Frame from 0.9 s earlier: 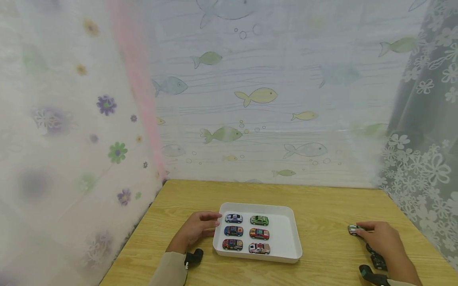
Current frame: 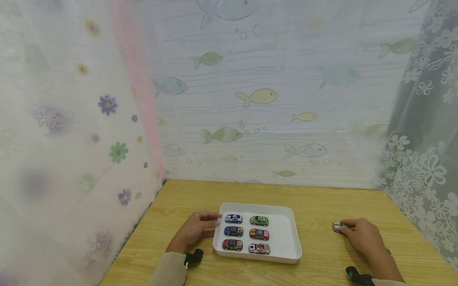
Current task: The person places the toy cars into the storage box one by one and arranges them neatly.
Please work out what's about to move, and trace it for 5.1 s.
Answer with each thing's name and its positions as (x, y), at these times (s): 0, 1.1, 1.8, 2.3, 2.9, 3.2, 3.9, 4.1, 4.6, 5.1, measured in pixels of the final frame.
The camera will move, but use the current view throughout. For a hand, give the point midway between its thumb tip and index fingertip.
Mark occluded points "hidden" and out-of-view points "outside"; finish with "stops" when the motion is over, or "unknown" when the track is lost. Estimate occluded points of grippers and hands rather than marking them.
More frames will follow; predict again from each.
white, green and blue toy car: (341, 227) (322, 224) (315, 218) (305, 206) (294, 201) (289, 203) (281, 212) (281, 216) (281, 220) (281, 222)
right hand: (336, 224) (319, 222) (312, 217) (304, 206) (293, 200) (288, 203) (280, 211) (280, 214) (279, 218) (279, 220)

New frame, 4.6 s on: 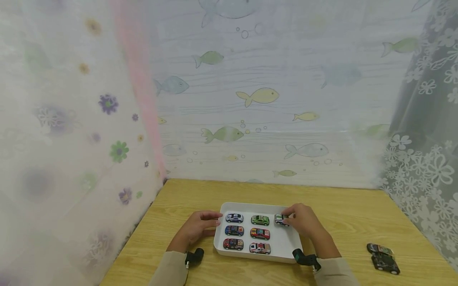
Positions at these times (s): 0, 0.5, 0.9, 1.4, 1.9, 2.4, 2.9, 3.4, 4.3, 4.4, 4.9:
right hand: (280, 218) (280, 220) (281, 219) (281, 219) (280, 219) (280, 218) (280, 218) (281, 214) (302, 216) (305, 216) (327, 224)

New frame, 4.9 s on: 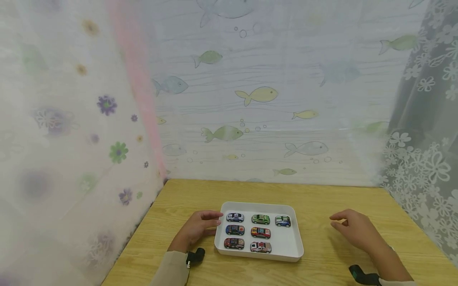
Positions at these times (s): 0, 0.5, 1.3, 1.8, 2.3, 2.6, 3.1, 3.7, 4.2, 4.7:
dark green patterned toy car: (380, 247) (380, 247) (380, 247) (378, 247) (371, 245) (368, 243) (357, 240) (344, 236) (339, 235) (329, 232)
right hand: (327, 222) (351, 228) (373, 240) (372, 245) (366, 241) (362, 240) (351, 236) (339, 234) (337, 236) (328, 234)

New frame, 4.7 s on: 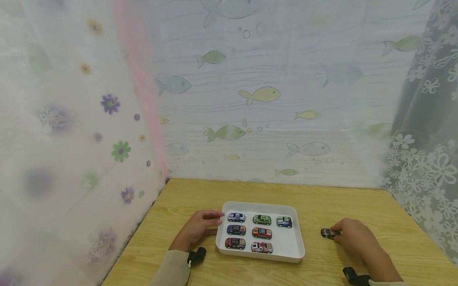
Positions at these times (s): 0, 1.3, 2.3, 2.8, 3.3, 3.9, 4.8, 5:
dark green patterned toy car: (331, 234) (319, 227) (301, 215) (289, 216) (286, 224) (285, 231) (286, 235) (286, 235)
right hand: (329, 235) (319, 229) (300, 217) (289, 218) (286, 226) (285, 230) (285, 234) (285, 234)

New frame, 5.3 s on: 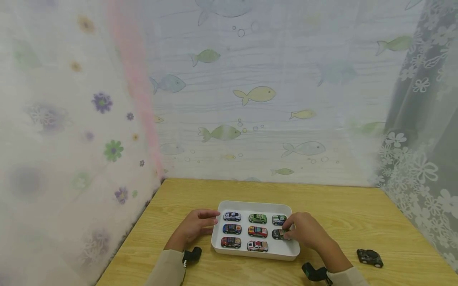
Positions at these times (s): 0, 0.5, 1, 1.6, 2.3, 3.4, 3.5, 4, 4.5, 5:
black toy car: (370, 258) (370, 258) (370, 258) (370, 258) (370, 258) (369, 258) (368, 259) (359, 254) (343, 250) (335, 248)
right hand: (281, 233) (281, 232) (296, 226) (325, 234) (355, 245) (365, 257) (364, 257) (356, 251) (347, 246) (335, 242)

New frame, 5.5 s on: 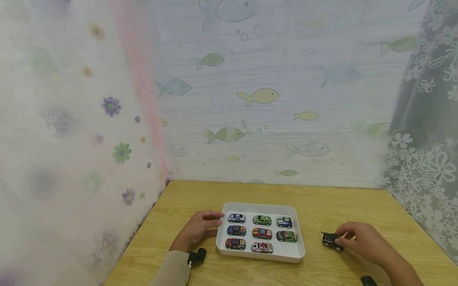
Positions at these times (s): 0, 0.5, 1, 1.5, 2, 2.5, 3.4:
black toy car: (333, 241) (321, 232) (311, 227) (305, 231) (298, 235) (294, 239) (288, 246)
right hand: (332, 239) (321, 229) (311, 226) (304, 229) (298, 233) (292, 237) (287, 242)

